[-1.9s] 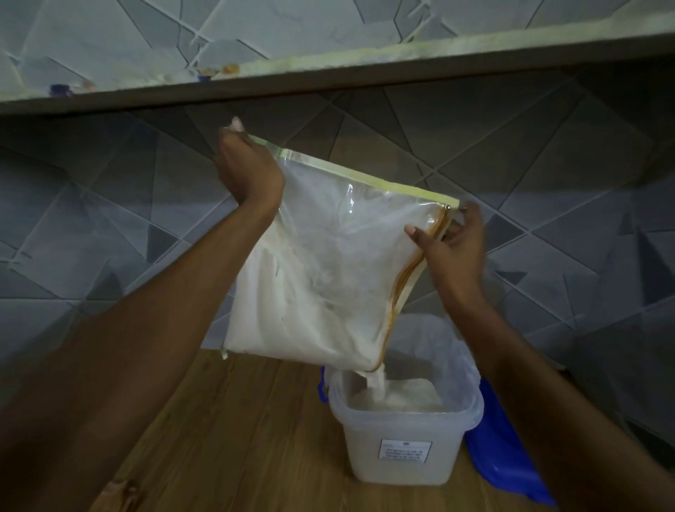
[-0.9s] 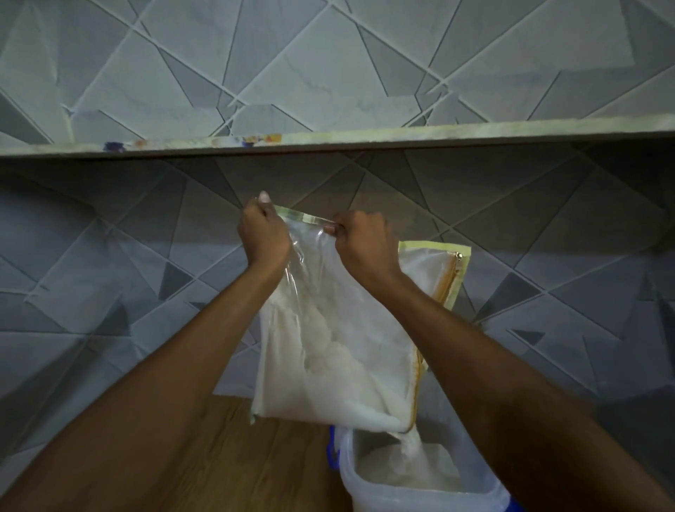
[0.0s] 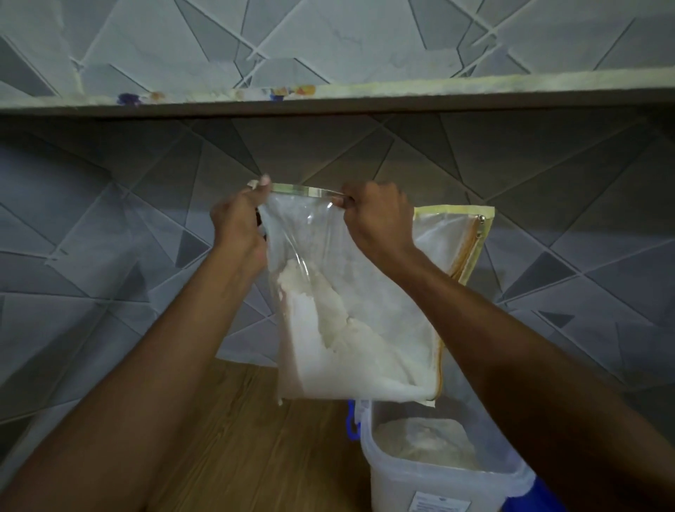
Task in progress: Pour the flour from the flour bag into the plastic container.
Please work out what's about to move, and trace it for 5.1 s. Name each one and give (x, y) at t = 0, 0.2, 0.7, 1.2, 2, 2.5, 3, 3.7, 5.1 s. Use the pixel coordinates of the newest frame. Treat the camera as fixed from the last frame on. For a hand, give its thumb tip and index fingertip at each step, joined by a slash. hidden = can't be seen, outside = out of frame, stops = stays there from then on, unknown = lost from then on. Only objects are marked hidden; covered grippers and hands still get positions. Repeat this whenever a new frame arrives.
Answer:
clear zippered flour bag: (361, 304) (364, 304) (372, 309) (363, 304) (372, 301) (394, 294) (408, 291) (408, 281) (431, 287)
left hand: (277, 179)/(270, 187) (282, 186)/(278, 197) (307, 172)/(293, 191) (280, 197)/(283, 206) (277, 377)/(296, 368) unknown
right hand: (350, 193)/(343, 202) (358, 192)/(352, 196) (321, 213)/(341, 212) (306, 206)/(317, 206) (319, 199)/(326, 203) (370, 195)/(382, 205) (392, 183)/(397, 192) (398, 181)/(403, 185) (458, 177)/(460, 179)

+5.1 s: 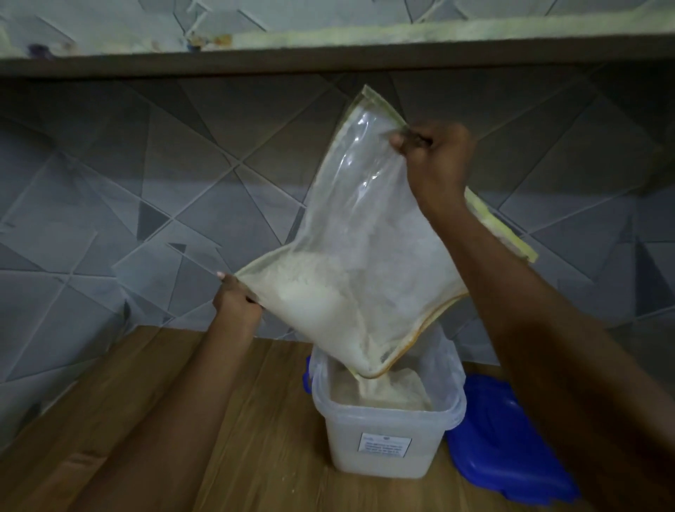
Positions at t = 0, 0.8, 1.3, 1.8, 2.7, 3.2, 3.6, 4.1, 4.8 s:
clear zippered flour bag: (374, 248) (376, 254) (376, 253) (376, 251) (377, 249) (377, 248) (381, 233) (375, 233) (373, 230)
left hand: (218, 265)/(243, 274) (221, 247)/(242, 251) (231, 250)/(256, 259) (237, 246)/(254, 256) (231, 251)/(253, 259) (231, 245)/(255, 254) (231, 245)/(250, 249) (212, 237)/(238, 248) (208, 234)/(234, 240)
right hand: (388, 135)/(392, 138) (407, 139)/(409, 141) (405, 146)/(407, 145) (406, 143)/(408, 143) (411, 139)/(413, 136) (413, 140)/(414, 137) (425, 127)/(426, 126) (416, 126)/(417, 135) (436, 115)/(440, 117)

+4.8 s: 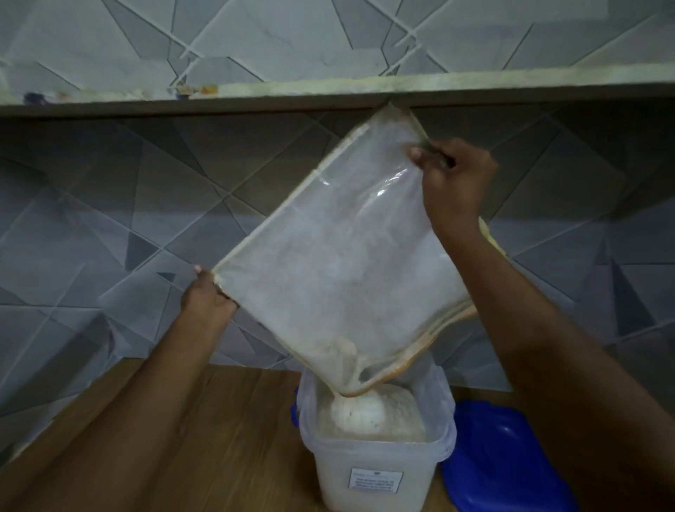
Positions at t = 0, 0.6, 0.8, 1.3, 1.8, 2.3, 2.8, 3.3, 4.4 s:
clear zippered flour bag: (356, 259) (357, 263) (359, 257) (355, 257) (352, 254) (354, 250) (363, 248) (376, 245) (378, 243)
left hand: (195, 264)/(221, 269) (206, 256)/(229, 259) (207, 253)/(233, 255) (212, 259)/(240, 257) (210, 254)/(238, 258) (204, 248)/(237, 249) (210, 234)/(251, 239) (221, 225)/(253, 231) (221, 229)/(255, 236)
right hand: (410, 152)/(414, 154) (409, 149)/(414, 152) (418, 148)/(421, 150) (403, 146)/(408, 148) (393, 139)/(398, 139) (397, 134)/(402, 135) (420, 127)/(422, 125) (441, 141)/(442, 141) (439, 147)/(443, 148)

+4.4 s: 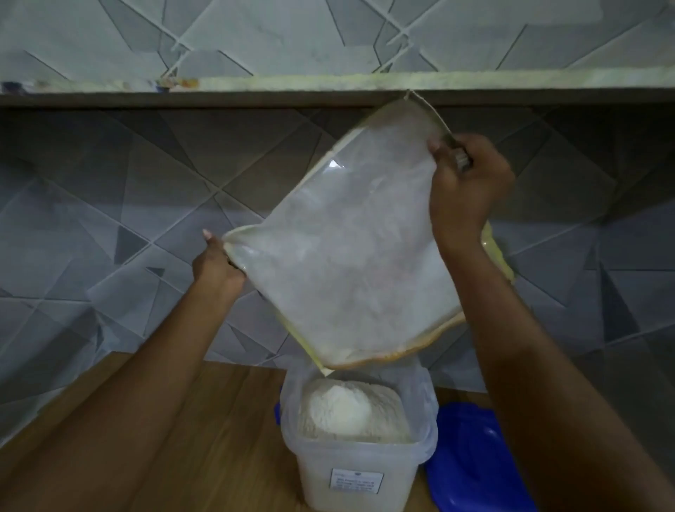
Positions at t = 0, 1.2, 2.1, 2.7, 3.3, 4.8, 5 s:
right hand: (425, 147)/(429, 149) (435, 134)/(439, 138) (439, 137)/(443, 140) (434, 138)/(440, 143) (414, 138)/(418, 144) (427, 142)/(428, 149) (421, 142)/(423, 149)

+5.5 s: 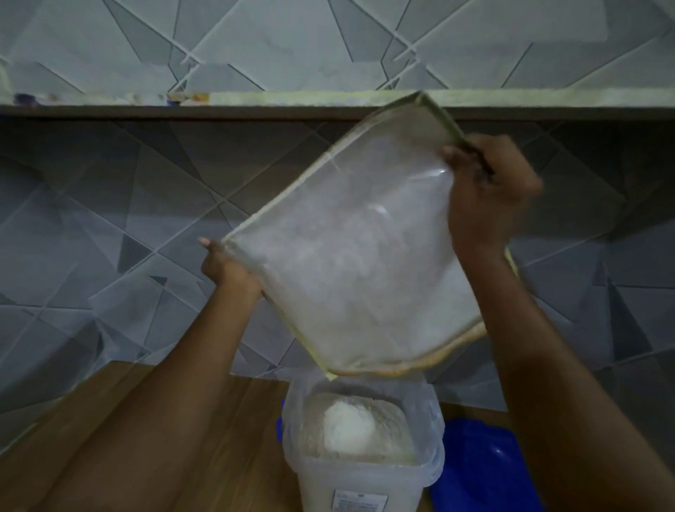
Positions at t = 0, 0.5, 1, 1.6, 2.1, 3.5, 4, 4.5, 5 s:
clear zippered flour bag: (369, 243) (379, 246) (376, 240) (350, 240) (357, 263) hidden hidden (194, 366) (175, 425)
left hand: (211, 234)/(241, 239) (213, 232)/(249, 237) (207, 239)/(235, 244) (264, 222)/(235, 198) (280, 201)/(273, 209) unknown
right hand: (447, 147)/(452, 153) (457, 135)/(461, 143) (456, 119)/(463, 131) (402, 107)/(399, 112) (362, 143)/(372, 141) unknown

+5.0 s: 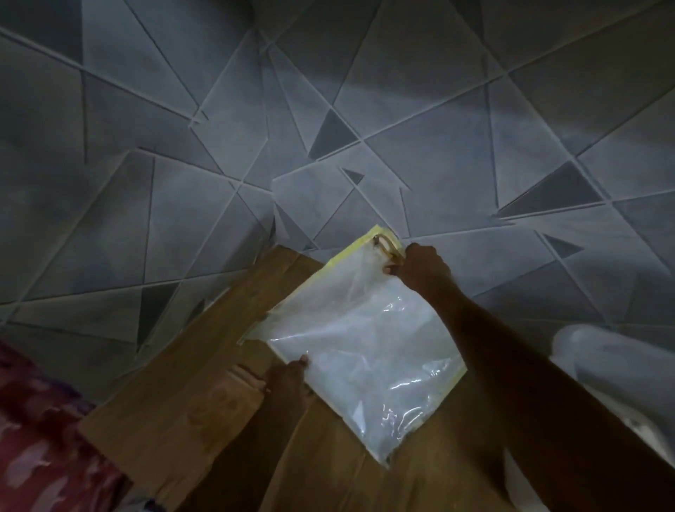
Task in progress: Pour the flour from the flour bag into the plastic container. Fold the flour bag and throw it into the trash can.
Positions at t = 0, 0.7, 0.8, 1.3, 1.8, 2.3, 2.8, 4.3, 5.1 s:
clear zippered flour bag: (361, 338) (349, 351) (350, 356) (352, 355) (360, 364) stops
left hand: (310, 359)/(307, 370) (313, 381)/(307, 389) (313, 383)/(306, 390) (317, 396)/(304, 393) (456, 406)/(454, 394) outside outside outside outside
right hand: (383, 268)/(408, 260) (352, 315)/(372, 292) (355, 329)/(370, 311) (372, 367)/(380, 356) (528, 419)/(537, 401) outside outside outside outside

